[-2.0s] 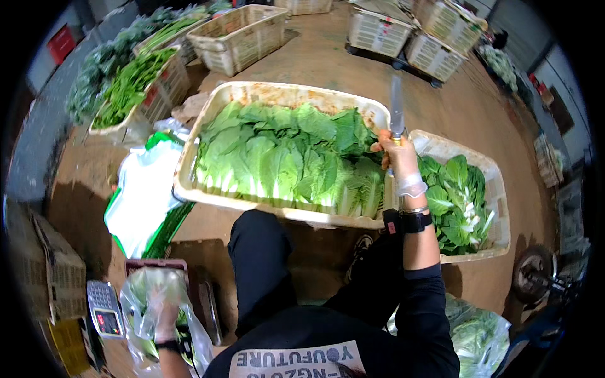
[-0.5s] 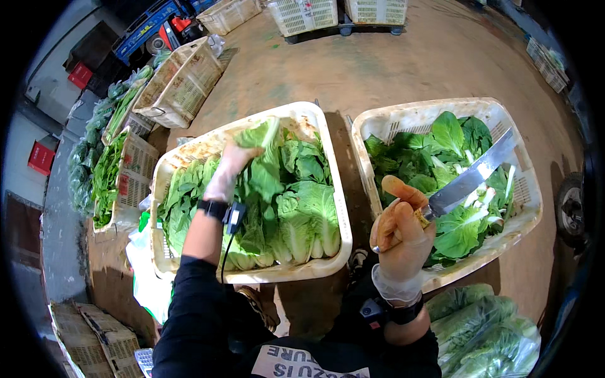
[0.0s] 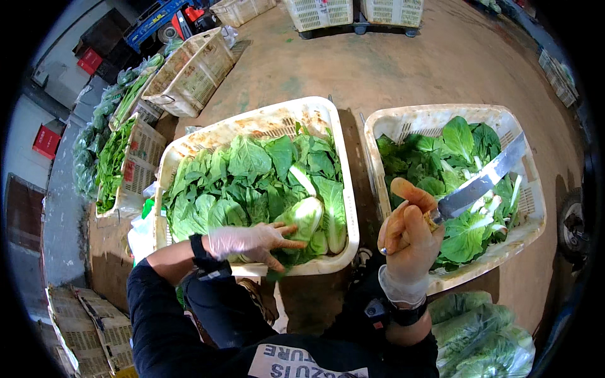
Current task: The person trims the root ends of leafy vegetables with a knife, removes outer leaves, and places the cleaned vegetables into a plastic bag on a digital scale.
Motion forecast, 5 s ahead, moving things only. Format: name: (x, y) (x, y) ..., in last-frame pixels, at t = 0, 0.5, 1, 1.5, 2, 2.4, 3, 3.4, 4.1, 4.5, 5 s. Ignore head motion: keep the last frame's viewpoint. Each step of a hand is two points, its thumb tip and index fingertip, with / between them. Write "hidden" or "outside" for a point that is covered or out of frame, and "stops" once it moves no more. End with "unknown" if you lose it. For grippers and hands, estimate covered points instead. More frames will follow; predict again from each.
knife with yellow handle: (468, 192) (480, 206) (482, 205) (482, 204) (446, 169) (280, 144) (369, 113) (472, 158) (466, 188) (497, 172) (498, 151)
napa cabbage with white base: hidden hidden hidden (316, 152) (300, 155) (276, 203) (326, 198) (421, 189) (441, 200) (449, 188) (457, 213)
large leafy napa cabbage: hidden hidden hidden (283, 152) (253, 152) (233, 200) (231, 194) stops
left hand: (284, 261)/(302, 233) (319, 135)/(311, 135) (326, 141)/(314, 135) (309, 139)/(290, 130) (254, 132)/(235, 106) (240, 190)/(219, 154) (296, 196)/(283, 130) (428, 210)/(441, 170) (451, 220)/(460, 180) (467, 209)/(466, 156) (476, 191)/(485, 171)
right hand: (409, 204)/(400, 184) (422, 218)/(408, 195) (420, 218)/(406, 194) (423, 215)/(409, 193) (396, 185)/(386, 173) (272, 175)/(284, 170) (336, 184)/(342, 142) (471, 190)/(475, 176) (471, 203)/(475, 202) (475, 200)/(474, 190) (481, 190)/(482, 182)

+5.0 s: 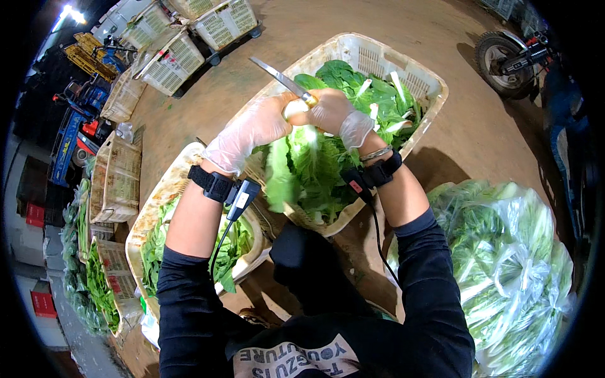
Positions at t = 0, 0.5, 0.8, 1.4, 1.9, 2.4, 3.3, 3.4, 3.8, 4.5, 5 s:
knife with yellow handle: (288, 83) (341, 74) (313, 80) (305, 72) (240, 103) (223, 123) (252, 165) (255, 165) (200, 192) (155, 217) (173, 192)
napa cabbage with white base: (295, 151) (310, 136) (293, 137) (265, 147) (260, 175) (241, 208) (255, 199) (257, 199) (271, 180) (175, 320) outside
large leafy napa cabbage: (158, 241) (158, 241) (158, 241) (158, 241) (158, 241) (158, 241) (158, 241) (158, 241) (158, 241) (177, 255) (202, 235)
large green outer leaf: hidden hidden hidden hidden (299, 209) (320, 209) hidden hidden hidden hidden hidden
left hand: (295, 124)/(300, 103) (301, 93)/(292, 61) (307, 139)/(303, 104) (235, 126)/(270, 112) (238, 159)/(269, 151) (228, 204)/(252, 174) (266, 200)/(263, 173) (267, 199)/(264, 173) (273, 205)/(261, 165) (155, 321)/(158, 303) outside
right hand: (293, 121)/(302, 113) (327, 109)/(321, 94) (312, 115)/(309, 103) (302, 108)/(306, 97) (247, 142)/(264, 138) (252, 157)/(262, 154) (278, 170)/(275, 155) (280, 169)/(278, 155) (338, 148)/(345, 146) (168, 216)/(177, 205) (183, 202)/(190, 196)

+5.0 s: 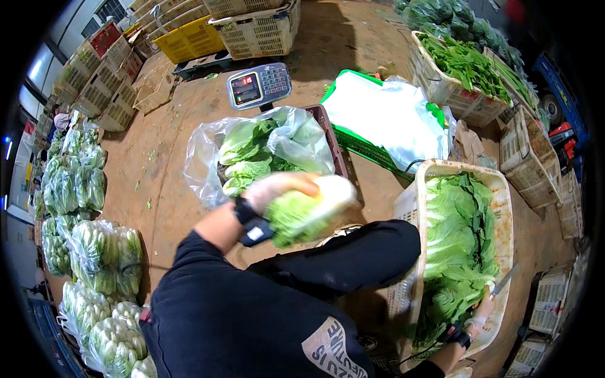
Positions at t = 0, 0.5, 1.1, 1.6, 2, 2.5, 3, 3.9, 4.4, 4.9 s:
knife with yellow handle: (501, 283) (511, 333) (504, 339) (502, 361) (493, 369) outside outside outside outside outside
napa cabbage with white base: (307, 208) (297, 167) (310, 168) hidden hidden hidden hidden hidden hidden hidden
large leafy napa cabbage: (460, 293) (457, 324) (452, 325) (464, 335) (475, 370) outside outside outside outside outside
clear plastic bag of cabbages: (257, 153) (258, 161) (262, 155) (269, 149) (289, 147) stops
left hand: (316, 189)/(339, 194) (292, 149)/(292, 139) (327, 152)/(326, 139) (301, 145)/(300, 137) (345, 261)/(364, 249) outside outside outside outside outside
right hand: (489, 285)/(486, 291) (491, 327)/(495, 326) (486, 334)/(486, 330) (480, 345)/(479, 346) (480, 362)/(494, 367) outside outside outside outside outside

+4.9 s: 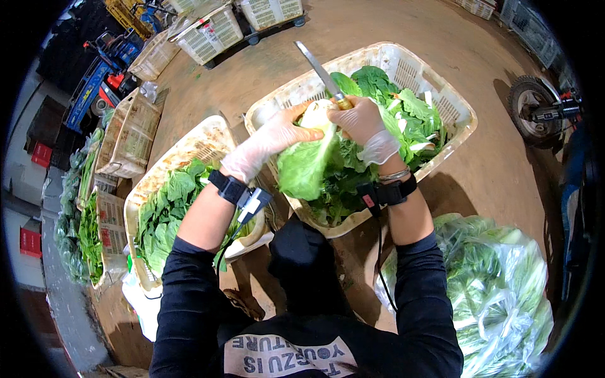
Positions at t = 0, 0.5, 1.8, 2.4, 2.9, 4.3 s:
knife with yellow handle: (323, 77) (364, 76) (288, 126) (160, 220) (188, 204) (244, 120)
large leafy napa cabbage: (308, 151) (291, 138) (198, 210) outside outside hidden
left hand: (323, 139)/(318, 107) (262, 105)/(278, 93) (199, 179)/(226, 150) outside outside (208, 240)/(209, 232)
right hand: (324, 112)/(332, 110) (366, 99)/(373, 82) (292, 156)/(290, 149) (184, 239)/(182, 231) (198, 218)/(203, 216) (240, 160)/(251, 160)

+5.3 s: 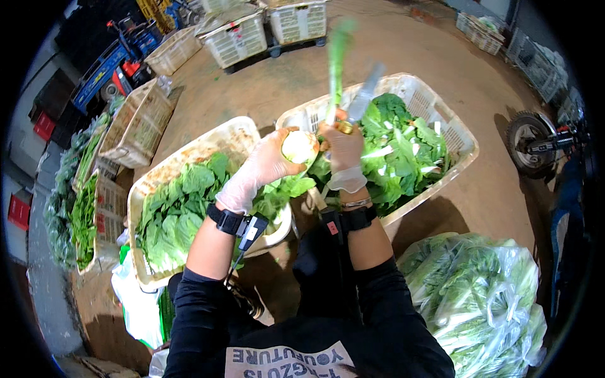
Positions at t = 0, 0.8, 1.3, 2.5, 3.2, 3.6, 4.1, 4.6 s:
knife with yellow handle: (362, 100) (379, 112) (331, 149) (411, 117) (341, 104) (302, 131) (365, 87) (169, 226)
napa cabbage with pale stem: (290, 168) (305, 153) (323, 163) (366, 170) (330, 174) (289, 171) (247, 180) outside
left hand: (302, 167)/(294, 133) (319, 164)/(326, 136) (337, 168)/(341, 143) (363, 131)/(344, 98) (332, 181)/(328, 138) (298, 176)/(296, 145) (206, 172)/(220, 154) (155, 376)/(151, 350)
right hand: (322, 124)/(330, 115) (381, 138)/(386, 117) (354, 162)/(362, 159) (395, 134)/(384, 133) (333, 141)/(331, 132) (297, 172)/(298, 151) (360, 118)/(372, 99) (187, 247)/(183, 233)

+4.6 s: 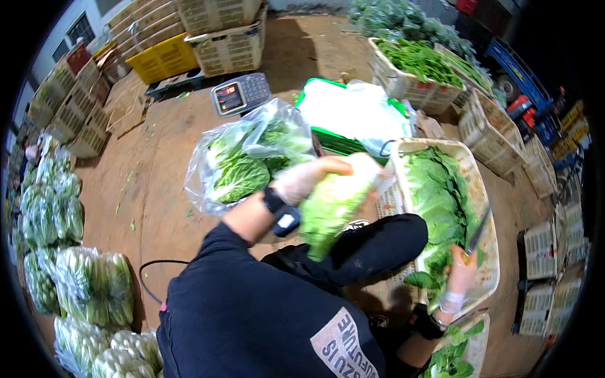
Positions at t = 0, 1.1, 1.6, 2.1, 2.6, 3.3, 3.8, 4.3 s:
knife with yellow handle: (475, 236) (353, 100) (348, 102) (338, 101) (331, 93) (453, 234) (479, 315) (468, 324)
napa cabbage with pale stem: (336, 200) (277, 140) (280, 140) hidden hidden hidden hidden hidden
napa cabbage with broad green leaf: hidden hidden hidden hidden hidden (476, 234) (476, 234) (450, 246)
clear plastic bag of cabbages: (248, 156) (252, 113) (265, 133) (262, 138) (259, 153) (274, 155) (371, 193) hidden
small green leaf scrap: hidden hidden hidden hidden hidden hidden (476, 300) (449, 328)
left hand: (352, 170)/(378, 173) (298, 128)/(300, 124) (296, 130)/(300, 124) (288, 132)/(293, 123) (282, 136)/(284, 120) (287, 133)/(288, 115) (457, 207)/(448, 201) (472, 250)/(472, 243)
right hand: (456, 249)/(463, 242) (332, 119)/(334, 117) (323, 122)/(323, 121) (313, 126)/(314, 126) (309, 116)/(309, 117) (442, 235)/(446, 234) (474, 317)/(477, 316) (453, 333)/(460, 331)

